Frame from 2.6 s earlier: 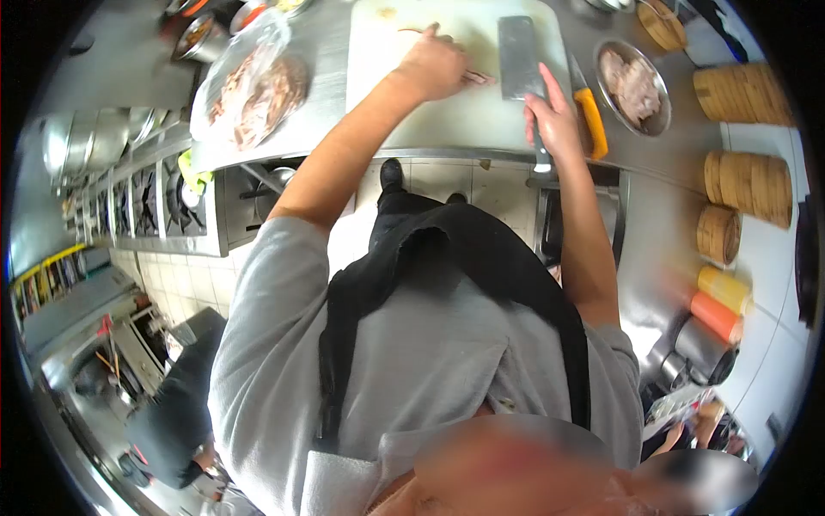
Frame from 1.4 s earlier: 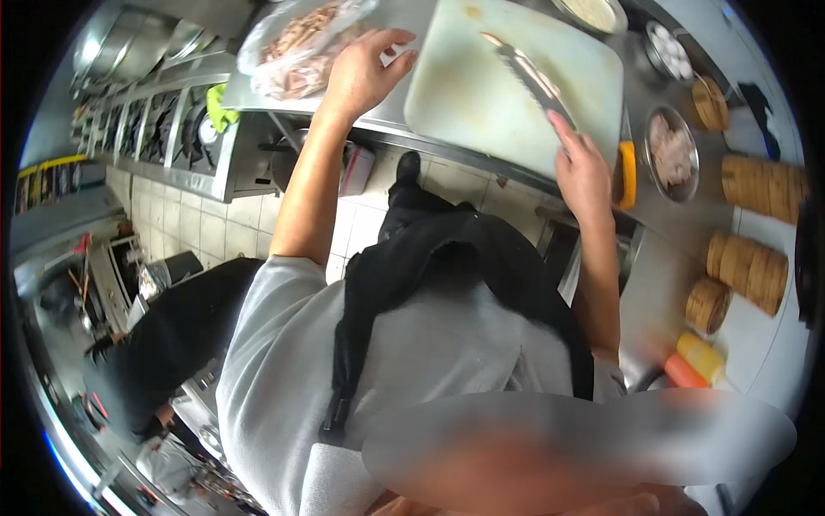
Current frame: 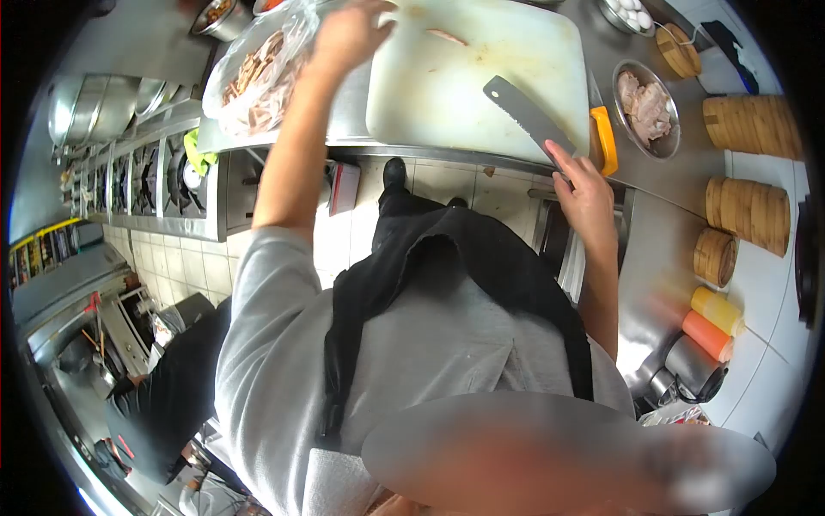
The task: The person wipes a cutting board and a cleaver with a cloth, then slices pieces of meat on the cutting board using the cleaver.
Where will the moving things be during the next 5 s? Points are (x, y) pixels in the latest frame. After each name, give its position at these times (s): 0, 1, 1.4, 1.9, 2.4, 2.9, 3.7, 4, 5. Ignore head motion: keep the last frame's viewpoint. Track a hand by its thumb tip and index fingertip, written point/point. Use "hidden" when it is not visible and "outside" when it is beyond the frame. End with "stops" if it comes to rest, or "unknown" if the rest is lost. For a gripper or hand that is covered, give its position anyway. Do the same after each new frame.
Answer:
steel cleaver with black handle: (531, 121) (567, 156) (569, 158) (576, 142) (517, 102) (468, 91) (458, 81) (472, 74) (475, 79)
pale slab of meat: hidden (650, 115) (654, 113) (503, 59) (454, 85) stops
left hand: (388, 25)/(387, 8) (653, 100)/(650, 74) (665, 105)/(652, 93) (500, 44)/(489, 34) (437, 77)/(431, 66) stops
right hand: (561, 178)/(551, 143) (570, 207)/(567, 175) (570, 211)/(569, 176) (588, 207)/(594, 174) (543, 146)/(536, 98) (500, 126)/(480, 83) (484, 117)/(470, 74) (495, 100)/(482, 57) (495, 104)/(487, 60)

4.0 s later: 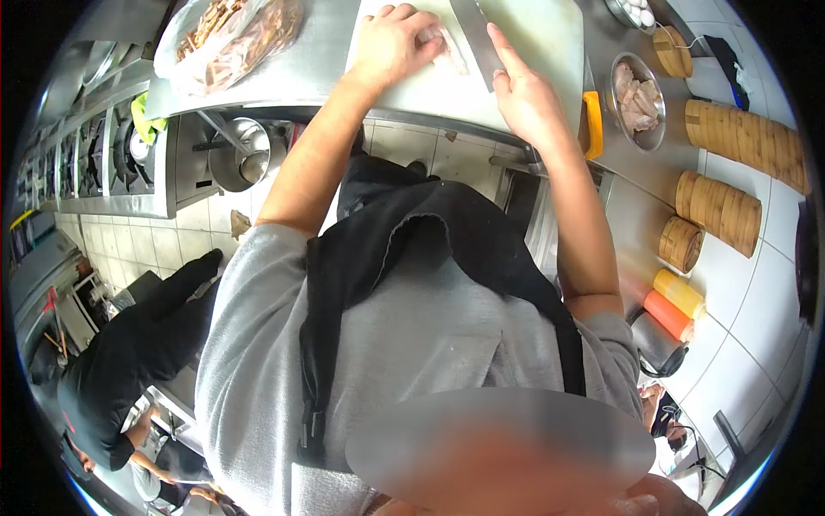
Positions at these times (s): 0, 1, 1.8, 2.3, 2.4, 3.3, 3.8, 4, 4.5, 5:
steel cleaver with black handle: (480, 41) (481, 46) (477, 43) (460, 54) (459, 55) (456, 53) (455, 48) (453, 56) (457, 54) (465, 45)
pale slab of meat: (446, 46) (447, 46) (441, 47) (441, 48) (438, 47) (432, 41) (426, 42) stops
left hand: (437, 38)/(435, 23) (437, 42)/(436, 23) (430, 36)/(425, 29) stops
right hand: (500, 72)/(494, 25) (499, 76)/(498, 29) (494, 75)/(489, 28) (487, 99)/(474, 48) (486, 99)/(473, 49) (479, 98)/(468, 50) (483, 94)/(471, 46) (480, 101)/(466, 53) (485, 95)/(475, 47) (486, 77)/(479, 32)

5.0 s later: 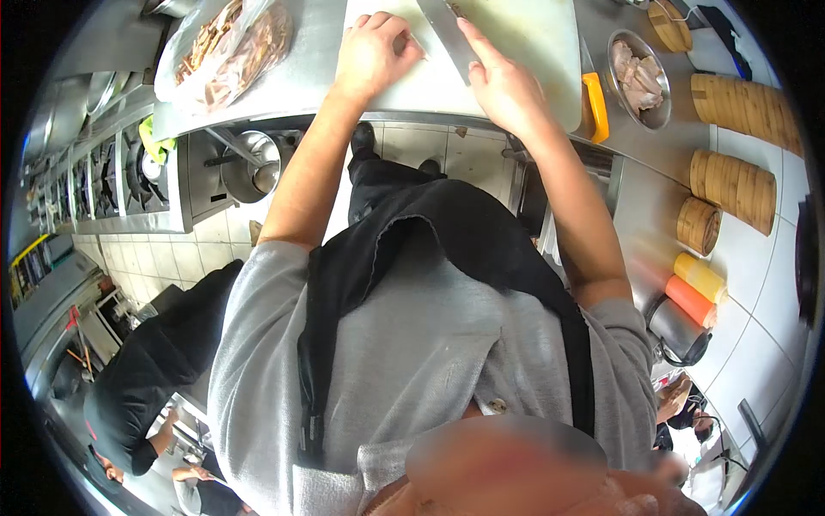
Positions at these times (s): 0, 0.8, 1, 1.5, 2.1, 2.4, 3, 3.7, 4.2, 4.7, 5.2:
steel cleaver with black handle: (450, 39) (526, 49) (551, 40) (541, 51) (526, 49) (525, 46) (527, 51) (531, 55) (538, 32) (548, 29) (532, 55)
pale slab of meat: (411, 45) (469, 40) (470, 47) (455, 41) hidden hidden hidden hidden hidden hidden hidden
browned piece of meat: hidden hidden hidden hidden hidden hidden hidden hidden (659, 90) (661, 101) (460, 50)
left hand: (412, 45)/(409, 30) (451, 25)/(467, 9) (456, 40)/(481, 28) (442, 37)/(433, 28) outside (203, 37)/(192, 33) outside outside (645, 105)/(648, 91) (655, 102)/(652, 84) (436, 46)/(451, 32)
right hand: (475, 68)/(462, 24) (533, 83)/(544, 45) (536, 80)/(549, 45) (536, 77)/(550, 46) (535, 69)/(547, 44) (536, 68)/(546, 44) (537, 72)/(546, 46) (540, 75)/(548, 49) (537, 75)/(533, 62) (546, 76)/(543, 61) (536, 79)/(548, 54)

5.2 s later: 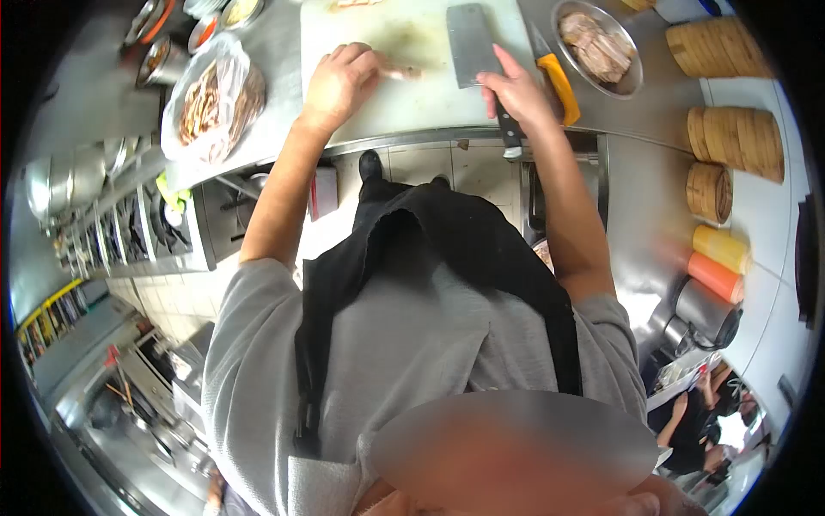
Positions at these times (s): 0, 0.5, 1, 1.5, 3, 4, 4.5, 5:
steel cleaver with black handle: (473, 54) (449, 66) (397, 74) (392, 74) (394, 79) (383, 78) (392, 90) (388, 87)
browned piece of meat: (397, 71) (386, 82) (380, 84) stops
left hand: (375, 73)/(383, 57) (367, 85)/(361, 66) (372, 80)/(364, 69) (373, 81)/(363, 68) (371, 84)/(360, 74) stops
right hand: (480, 77)/(493, 48) (481, 91)/(462, 44) (440, 104)/(408, 66) (435, 102)/(401, 65) (427, 112)/(400, 69) (422, 112)/(389, 73) (434, 122)/(403, 77) (428, 124)/(399, 80)

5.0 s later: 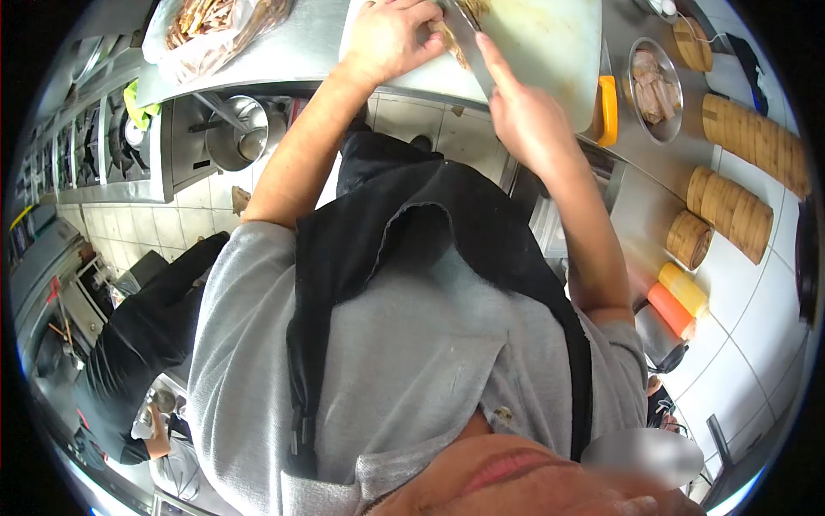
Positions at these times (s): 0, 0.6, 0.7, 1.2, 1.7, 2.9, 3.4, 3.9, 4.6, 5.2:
steel cleaver with black handle: (469, 46) (472, 49) (473, 50) (469, 50) (470, 36) (483, 38) (497, 51) (499, 56) (539, 72) (511, 52)
browned piece of meat: (451, 44) (452, 41) (451, 43) (453, 46) (453, 36) (462, 38) (467, 35) (460, 33) (484, 35) (448, 33)
left hand: (442, 32)/(433, 24) (444, 32)/(433, 22) (443, 33)/(432, 24) (440, 27)/(431, 22) (438, 32)/(432, 22) (439, 43)/(453, 25) (441, 47)/(460, 35) (444, 33)/(441, 24) (468, 41)/(486, 25) (439, 32)/(435, 20)
right hand: (497, 104)/(486, 45) (503, 103)/(494, 43) (504, 109)/(495, 48) (494, 102)/(484, 43) (496, 82)/(489, 27) (506, 81)/(503, 28) (523, 98)/(520, 43) (525, 106)/(523, 49) (556, 118)/(564, 68) (529, 105)/(525, 52)

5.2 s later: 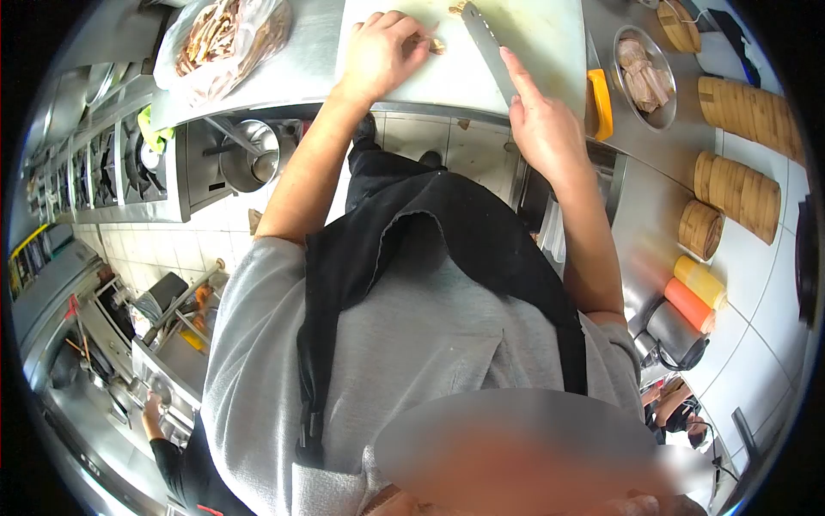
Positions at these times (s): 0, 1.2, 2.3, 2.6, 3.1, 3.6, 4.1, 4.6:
steel cleaver with black handle: (491, 55) (453, 38) (509, 33) (539, 42) stops
browned piece of meat: (433, 45) (424, 43) (438, 32) (481, 34) (470, 37) (426, 12) (214, 16) hidden
left hand: (424, 45)/(419, 34) (417, 43)/(415, 33) (419, 39)/(429, 20) (451, 28)/(486, 12) (440, 29)/(442, 20) (410, 7)/(407, 1) (206, 13)/(208, 2) (413, 22)/(427, 4)
right hand: (516, 105)/(505, 53) (488, 84)/(471, 32) (524, 66)/(529, 25) (544, 66)/(561, 36) (544, 67)/(556, 36) stops

